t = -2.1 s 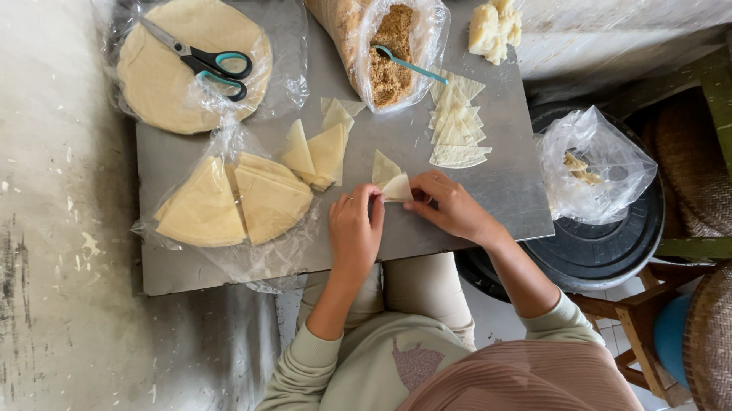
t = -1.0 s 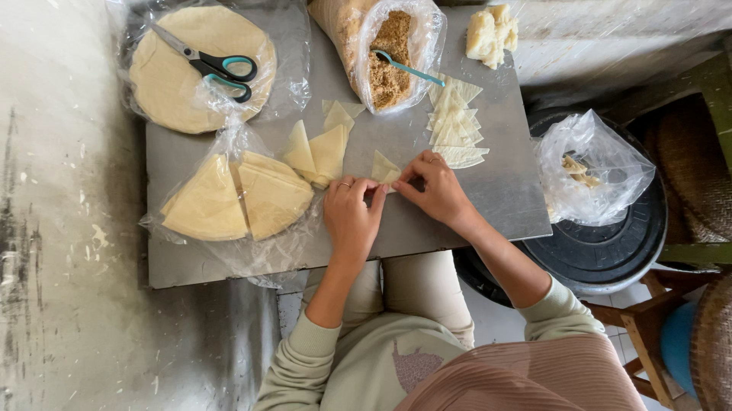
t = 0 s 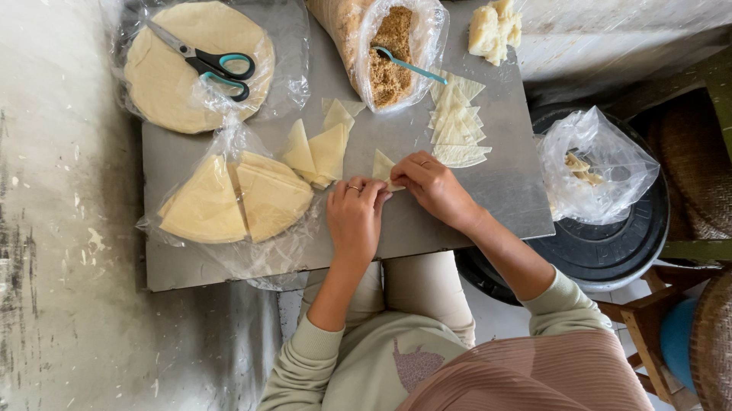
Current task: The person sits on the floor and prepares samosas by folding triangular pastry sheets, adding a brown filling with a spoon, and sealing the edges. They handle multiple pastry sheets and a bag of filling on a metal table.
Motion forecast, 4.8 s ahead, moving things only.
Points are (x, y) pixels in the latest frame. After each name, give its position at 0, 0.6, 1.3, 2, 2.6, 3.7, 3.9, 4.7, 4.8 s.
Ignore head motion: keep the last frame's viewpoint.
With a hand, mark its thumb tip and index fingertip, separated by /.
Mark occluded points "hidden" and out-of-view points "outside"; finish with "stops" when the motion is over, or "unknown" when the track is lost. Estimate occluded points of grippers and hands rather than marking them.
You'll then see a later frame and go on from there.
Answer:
triangular pastry sheet: (385, 174) (386, 170) (382, 172) (376, 151) hidden hidden hidden hidden hidden
triangular pastry sheet: (460, 156) (460, 156) (460, 156) (460, 156) (460, 156) (526, 104) (428, 154) (401, 180) (401, 180)
left hand: (389, 193)/(382, 186) (385, 181)/(375, 181) (374, 182)/(372, 178) (370, 178)/(363, 161) (384, 184)/(380, 169) (426, 164)/(418, 118) (377, 173)/(377, 154) (388, 191)/(376, 188) (389, 190)/(377, 187)
right hand: (400, 180)/(397, 174) (397, 180)/(395, 175) (401, 183)/(389, 170) (393, 159)/(374, 145) (613, 154)/(620, 154) (550, 92)/(537, 91) (446, 159)/(436, 150) (406, 79)/(412, 58) (415, 60)/(414, 51)

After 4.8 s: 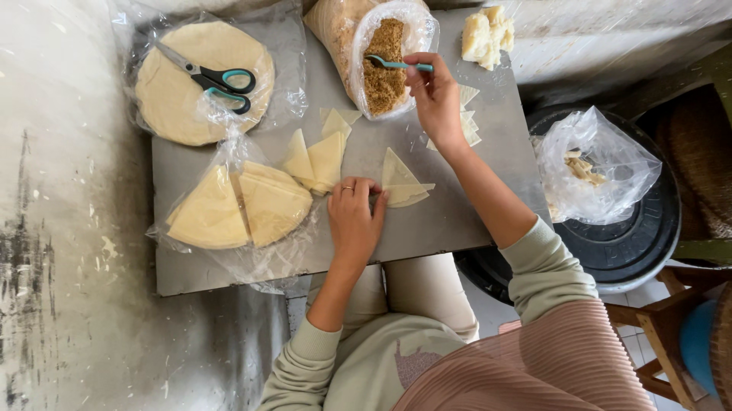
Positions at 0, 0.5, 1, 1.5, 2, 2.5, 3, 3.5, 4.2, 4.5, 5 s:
teal plastic spoon: (399, 65) (416, 59) (420, 64) (430, 166) (426, 201) (429, 111) (404, 66) (405, 78) stops
left hand: (386, 193)/(375, 190) (386, 192)/(372, 178) (381, 195)/(373, 181) (384, 200)/(371, 178) (399, 207)/(371, 177) (410, 212)/(372, 177) (387, 198)/(372, 174) (381, 208)/(371, 182) (386, 218)/(380, 194) (384, 207)/(383, 203) (382, 190)/(383, 180)
right hand: (409, 67)/(408, 59) (450, 53)/(436, 57) (454, 59)/(441, 63) (471, 162)/(457, 162) (456, 213)/(448, 206) (457, 127)/(452, 119) (416, 94)/(443, 52) (423, 207)/(431, 198) (416, 205)/(417, 188) (410, 216)/(408, 198) (404, 186)/(408, 177)

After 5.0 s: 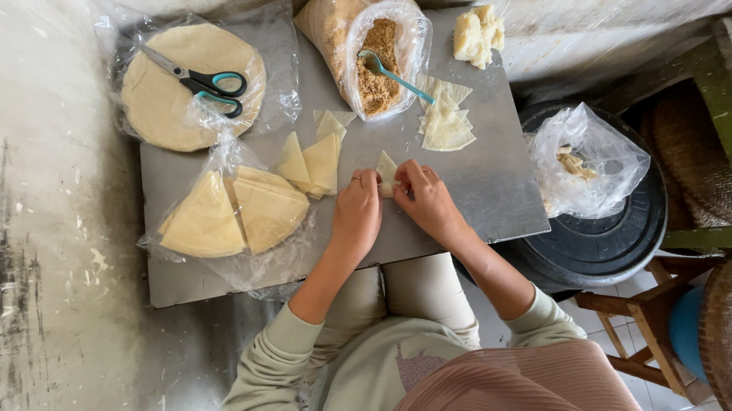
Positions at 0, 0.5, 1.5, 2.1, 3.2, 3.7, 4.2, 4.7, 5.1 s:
triangular pastry sheet: (387, 178) (388, 181) (388, 195) (388, 172) hidden hidden hidden hidden hidden
triangular pastry sheet: (447, 136) (447, 136) (447, 136) (447, 136) (447, 136) (441, 123) (444, 124) (506, 57) (394, 184)
left hand: (376, 192)/(377, 182) (384, 200)/(378, 199) (383, 205)/(374, 204) (373, 193)/(364, 179) (406, 190)/(411, 163) (411, 164)/(432, 136) (430, 162)/(440, 135) (407, 171)/(431, 145) (358, 191)/(354, 181)
right hand: (398, 186)/(401, 177) (404, 196)/(404, 190) (401, 205)/(398, 197) (411, 174)/(390, 147) (452, 157)/(449, 144) (449, 124)/(450, 123) (453, 125)/(452, 122) (512, 34)/(505, 37) (408, 220)/(392, 204)

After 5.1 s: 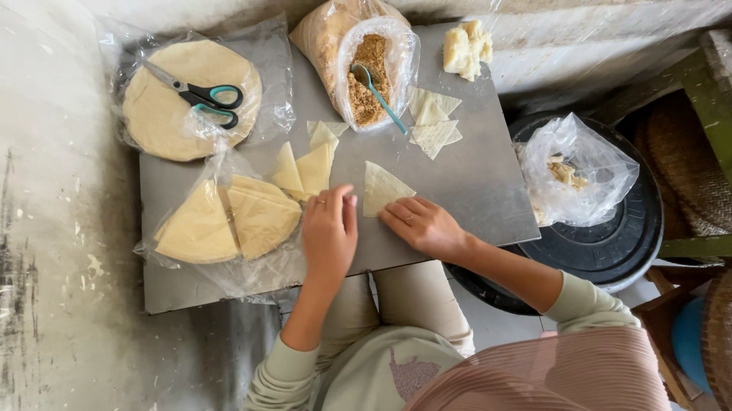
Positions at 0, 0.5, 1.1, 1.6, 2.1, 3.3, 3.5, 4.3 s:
teal plastic spoon: (381, 100) (375, 97) (388, 88) (387, 90) (387, 90) (406, 191) (406, 208) (408, 161)
triangular pastry sheet: (384, 190) (370, 200) stops
left hand: (353, 197)/(348, 187) (368, 210)/(359, 210) (370, 209)/(359, 210) (366, 219)/(351, 206) (364, 218)/(351, 201) (361, 220)/(349, 200) (368, 222)/(349, 199) (386, 225)/(349, 197)
right hand: (402, 226)/(386, 210) (391, 120)/(398, 97) (410, 110)/(412, 99) (409, 107)/(409, 98) (410, 101)/(411, 95) (435, 198)/(429, 190) (433, 219)/(429, 206) (442, 177)/(443, 171)

